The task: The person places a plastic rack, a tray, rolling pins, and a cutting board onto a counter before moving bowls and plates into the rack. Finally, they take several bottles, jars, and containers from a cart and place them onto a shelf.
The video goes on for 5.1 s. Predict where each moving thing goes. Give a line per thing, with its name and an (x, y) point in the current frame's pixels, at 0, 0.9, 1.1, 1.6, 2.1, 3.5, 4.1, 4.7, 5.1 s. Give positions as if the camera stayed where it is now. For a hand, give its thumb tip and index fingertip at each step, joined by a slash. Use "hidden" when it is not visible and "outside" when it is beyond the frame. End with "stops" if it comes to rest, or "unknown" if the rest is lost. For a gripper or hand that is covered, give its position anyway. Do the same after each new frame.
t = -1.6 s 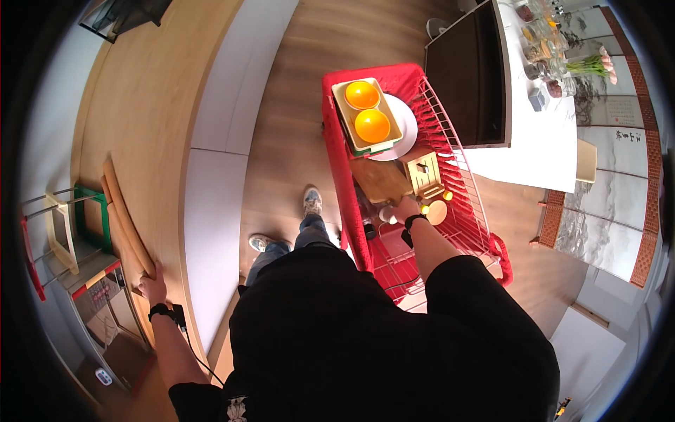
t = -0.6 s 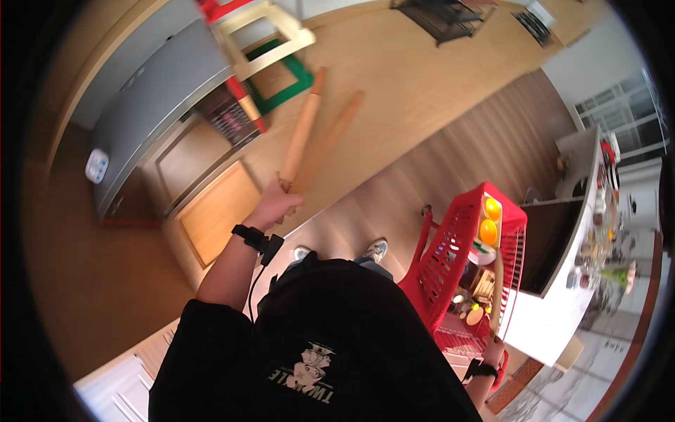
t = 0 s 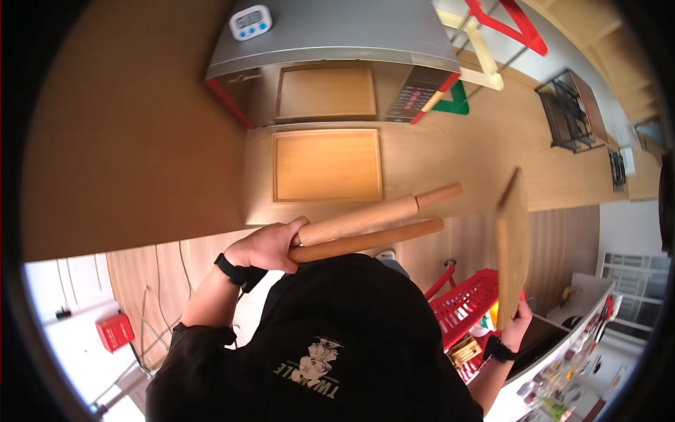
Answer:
wooden cutting board with handle: (513, 241) (329, 167) (329, 165) (331, 170) stops
wooden rolling pin with handles: (361, 220) (319, 271) (318, 269) (339, 253) (389, 272) (337, 125) stops
straight wooden rolling pin: (367, 241) hidden hidden (357, 241) (393, 254) (393, 248) (366, 233) (330, 141) (338, 137)
left hand: (294, 268)/(308, 233) (277, 294)/(273, 278) (276, 293)/(272, 277) (273, 278)/(281, 252) (305, 259)/(327, 239) (302, 137)/(293, 119) (355, 238)/(367, 209) (316, 151)/(317, 135) (324, 149)/(327, 132)
right hand: (503, 307)/(506, 303) (397, 169)/(392, 154) (396, 168)/(391, 153) (430, 212)/(418, 198) (444, 270)/(447, 232) (440, 288)/(449, 285) (424, 253)/(434, 253) (438, 268)/(453, 252) (424, 300)/(435, 288)

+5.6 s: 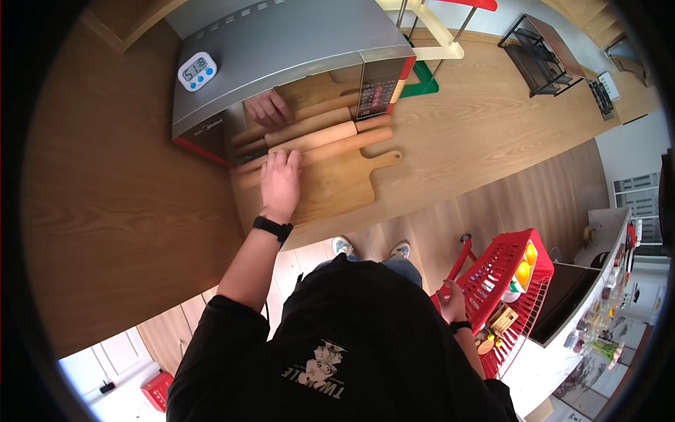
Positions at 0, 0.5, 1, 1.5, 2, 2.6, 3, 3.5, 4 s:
left hand: (295, 169)/(296, 157) (377, 213)/(385, 201) (375, 210)/(377, 206) (368, 194)/(369, 164) (373, 238)/(378, 224) (423, 225)/(438, 202) (442, 214)/(457, 176) (437, 218)/(456, 175) (435, 216)/(455, 174)
right hand: (438, 293)/(445, 283) (434, 293)/(439, 286) (431, 304)/(436, 298) (429, 304)/(433, 299) (430, 316)/(435, 309) (470, 310)/(472, 305) (538, 296)/(526, 296) (513, 279)/(508, 280) (515, 290)/(510, 290)

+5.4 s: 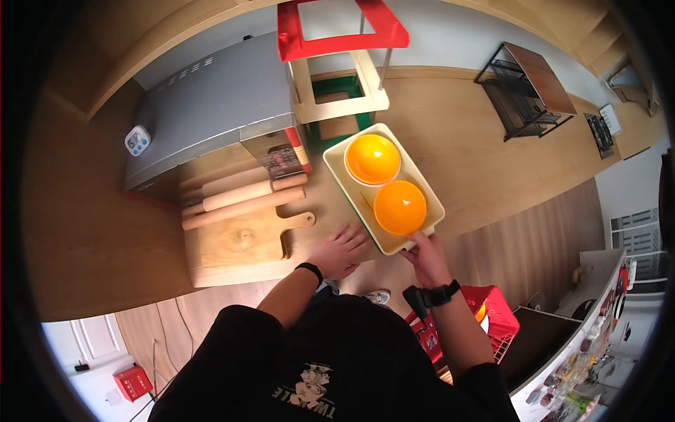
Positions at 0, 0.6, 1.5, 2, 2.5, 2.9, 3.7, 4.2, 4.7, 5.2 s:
cream tray with orange bowls: (385, 187) (353, 140) (346, 110) (350, 111) (346, 112) (339, 99) (333, 96) stops
red tray with orange and white bowls: (481, 316) (481, 316) (481, 316) (481, 316) (481, 316) (481, 316) (481, 316) (465, 319) (466, 319) (483, 342)
right hand: (411, 232)/(409, 223) (361, 176)/(361, 175) (346, 138)/(348, 144) (351, 140)/(351, 147) (350, 141)/(351, 149) (345, 124)/(347, 137) (472, 333)/(468, 332) (454, 342)/(447, 341) (456, 334)/(451, 333) (470, 366)/(466, 365)

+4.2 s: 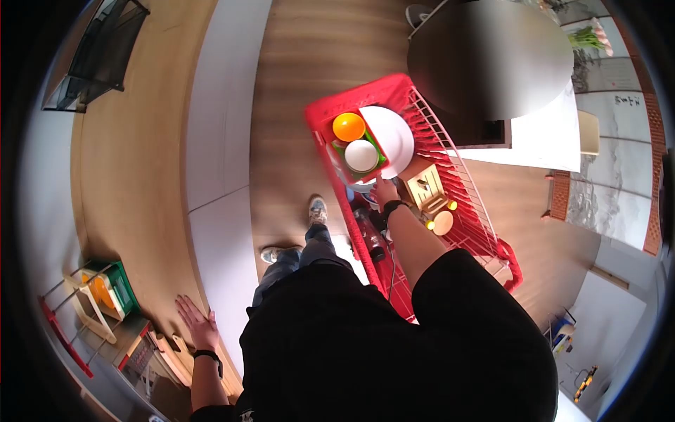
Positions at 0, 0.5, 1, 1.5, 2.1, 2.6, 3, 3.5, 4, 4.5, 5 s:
red tray with orange and white bowls: (355, 145) (355, 145) (382, 152) (221, 208) (102, 313) (88, 313) (79, 309) stops
left hand: (211, 310)/(184, 297) (210, 311)/(184, 297) (209, 311)/(183, 298) (208, 321)/(182, 304) (206, 321)/(182, 306) (205, 322)/(181, 305) (204, 323)/(180, 306) (205, 321)/(182, 305) (203, 322)/(182, 305) (211, 322)/(183, 301) (218, 305)/(187, 289)
right hand: (375, 175)/(373, 181) (364, 170)/(363, 174) (407, 188)/(404, 191) (284, 271)/(280, 256) (113, 339)/(117, 329) (93, 329)/(101, 322) (83, 322)/(92, 313) (73, 323)/(74, 302) (124, 300)/(115, 290) (346, 290)/(356, 282) (387, 263)/(391, 254)

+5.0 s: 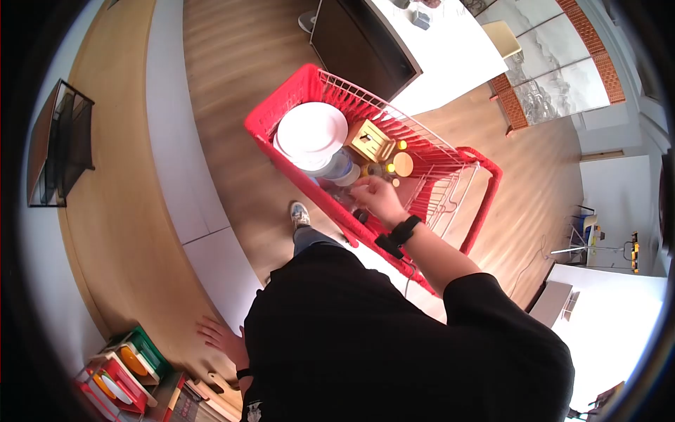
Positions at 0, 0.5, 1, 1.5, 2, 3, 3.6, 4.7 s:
clear bottle with black cap: (346, 200) (346, 200) (341, 196) (344, 195) (286, 121) hidden hidden hidden
left hand: (238, 325)/(203, 318) (235, 321)/(197, 318) (219, 324)/(199, 319) (238, 323)/(198, 319) (207, 263)/(176, 244) unknown
right hand: (353, 194)/(355, 188) (383, 143)/(387, 144) (348, 213)/(361, 214) (352, 211)/(364, 206) (340, 138)/(342, 107) (176, 185)/(167, 180) (243, 202)/(239, 196) (295, 184)/(292, 183)

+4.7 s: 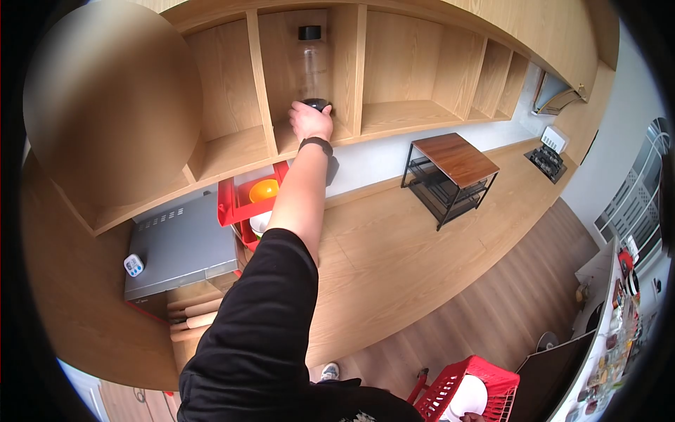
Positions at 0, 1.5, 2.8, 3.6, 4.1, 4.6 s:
clear bottle with black cap: (312, 72) hidden (311, 85) stops
glass oil dispenser with white top: hidden outside (423, 386) (218, 114) (226, 90) (226, 84)
left hand: (330, 108)/(299, 107) (351, 368)/(368, 333) (390, 388)/(410, 360) (246, 135)/(218, 124) (250, 131)/(220, 126) (245, 126)/(226, 134)
right hand: (469, 419)/(468, 416) outside (446, 401)/(466, 378) (438, 393)/(449, 376) (443, 402)/(452, 388) (447, 419)/(450, 414)

